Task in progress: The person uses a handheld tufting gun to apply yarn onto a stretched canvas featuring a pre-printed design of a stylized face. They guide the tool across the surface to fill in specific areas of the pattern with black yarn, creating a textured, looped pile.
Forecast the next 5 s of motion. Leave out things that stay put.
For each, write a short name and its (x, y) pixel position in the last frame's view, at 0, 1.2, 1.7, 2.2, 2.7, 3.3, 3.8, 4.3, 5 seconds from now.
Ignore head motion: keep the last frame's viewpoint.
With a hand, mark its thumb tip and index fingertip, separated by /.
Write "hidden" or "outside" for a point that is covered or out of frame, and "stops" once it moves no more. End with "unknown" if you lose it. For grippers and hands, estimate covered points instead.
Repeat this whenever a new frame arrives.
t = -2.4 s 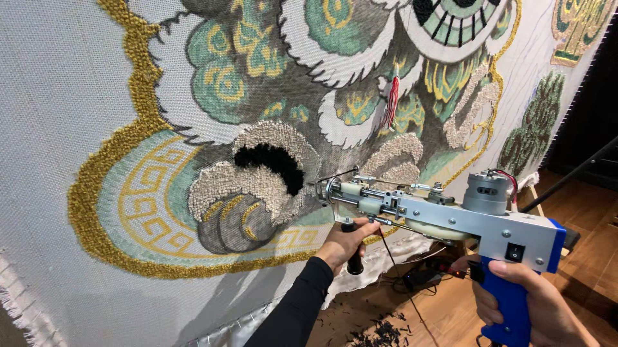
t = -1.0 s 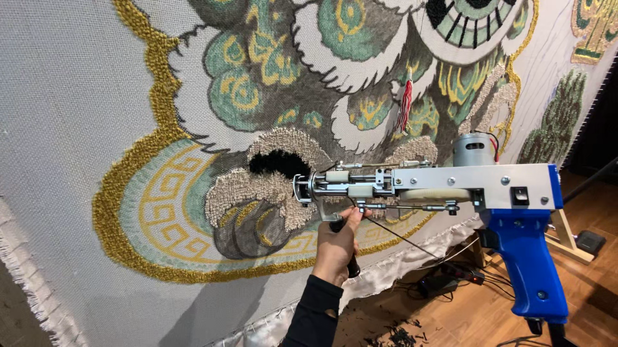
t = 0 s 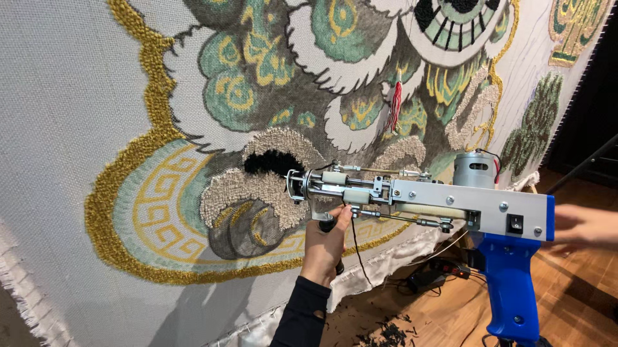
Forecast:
blue and silver tufting gun: (454, 199) (450, 223) (449, 222) (439, 223) (454, 225) (442, 223) (413, 223) (391, 244) (389, 234)
black yarn strand: (358, 253) (355, 275) (352, 275) (346, 275) (355, 276) (348, 276) (334, 273) (331, 268) (330, 267)
left hand: (349, 209)/(352, 208) (362, 227)/(363, 231) (360, 227)/(362, 238) (354, 225)/(356, 239) (360, 229)/(365, 241) (353, 224)/(357, 237) (337, 222)/(335, 230) (307, 227)/(296, 239) (300, 223)/(289, 231)
right hand: (533, 241)/(532, 222) (472, 257)/(468, 269) (470, 256)/(466, 270) (458, 257)/(450, 269) (475, 260)/(469, 272) (461, 257)/(457, 269) (425, 259)/(426, 269) (383, 282)/(383, 285) (384, 268)/(380, 287)

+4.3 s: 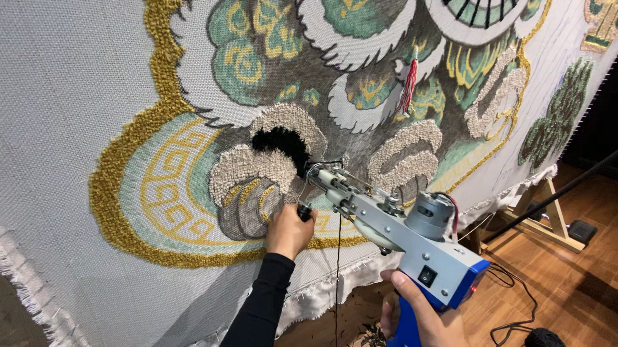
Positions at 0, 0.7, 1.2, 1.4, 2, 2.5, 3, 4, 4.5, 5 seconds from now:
blue and silver tufting gun: (404, 234) (403, 225) (406, 220) (406, 219) (406, 219) (441, 213) (496, 212) (480, 205) (472, 203) (453, 205)
black yarn strand: (339, 255) (338, 254) (338, 253) (338, 253) (358, 241) (337, 258) (374, 257) (375, 247) (369, 248) (357, 250)
left hand: (316, 212)/(304, 224) (308, 208)/(297, 215) (312, 206)/(298, 213) (313, 204)/(299, 213) (314, 203)/(304, 214) (354, 210)/(346, 200) (389, 204)/(389, 211) (386, 203)/(379, 209) (379, 204)/(376, 210) (363, 204)/(363, 209)
right hand: (395, 274)/(394, 276) (397, 259)/(391, 279) (401, 254)/(395, 276) (402, 254)/(395, 275) (402, 255)/(395, 273) (456, 258)/(431, 259) (526, 258)/(480, 255) (543, 230)/(481, 238) (535, 229)/(481, 233) (515, 227)/(457, 239)

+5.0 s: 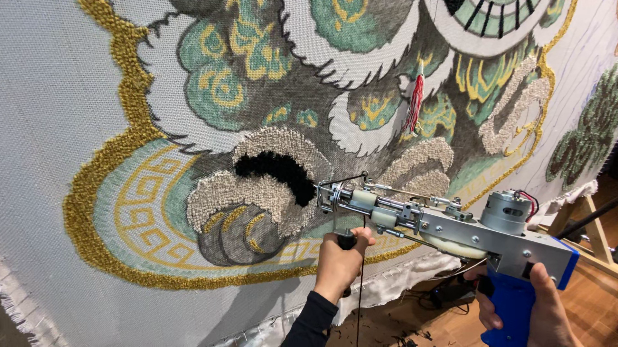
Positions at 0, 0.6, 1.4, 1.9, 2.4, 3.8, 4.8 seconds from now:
blue and silver tufting gun: (468, 233) (461, 236) (460, 234) (439, 235) (395, 222) (403, 213) (486, 237)
black yarn strand: (361, 280) (355, 276) (355, 271) (347, 267) (333, 268) (328, 262) (369, 273)
left hand: (368, 230)/(368, 234) (360, 229)/(362, 234) (357, 226)/(358, 229) (347, 220)/(348, 223) (338, 213)/(336, 216) (333, 209)/(330, 213) (370, 232)/(380, 231)
right hand: (542, 262)/(475, 270) (532, 266)/(481, 252) (531, 267)/(475, 268) (491, 273)/(464, 266) (440, 292)/(441, 250) (438, 262)/(434, 265) (563, 281)/(497, 260)

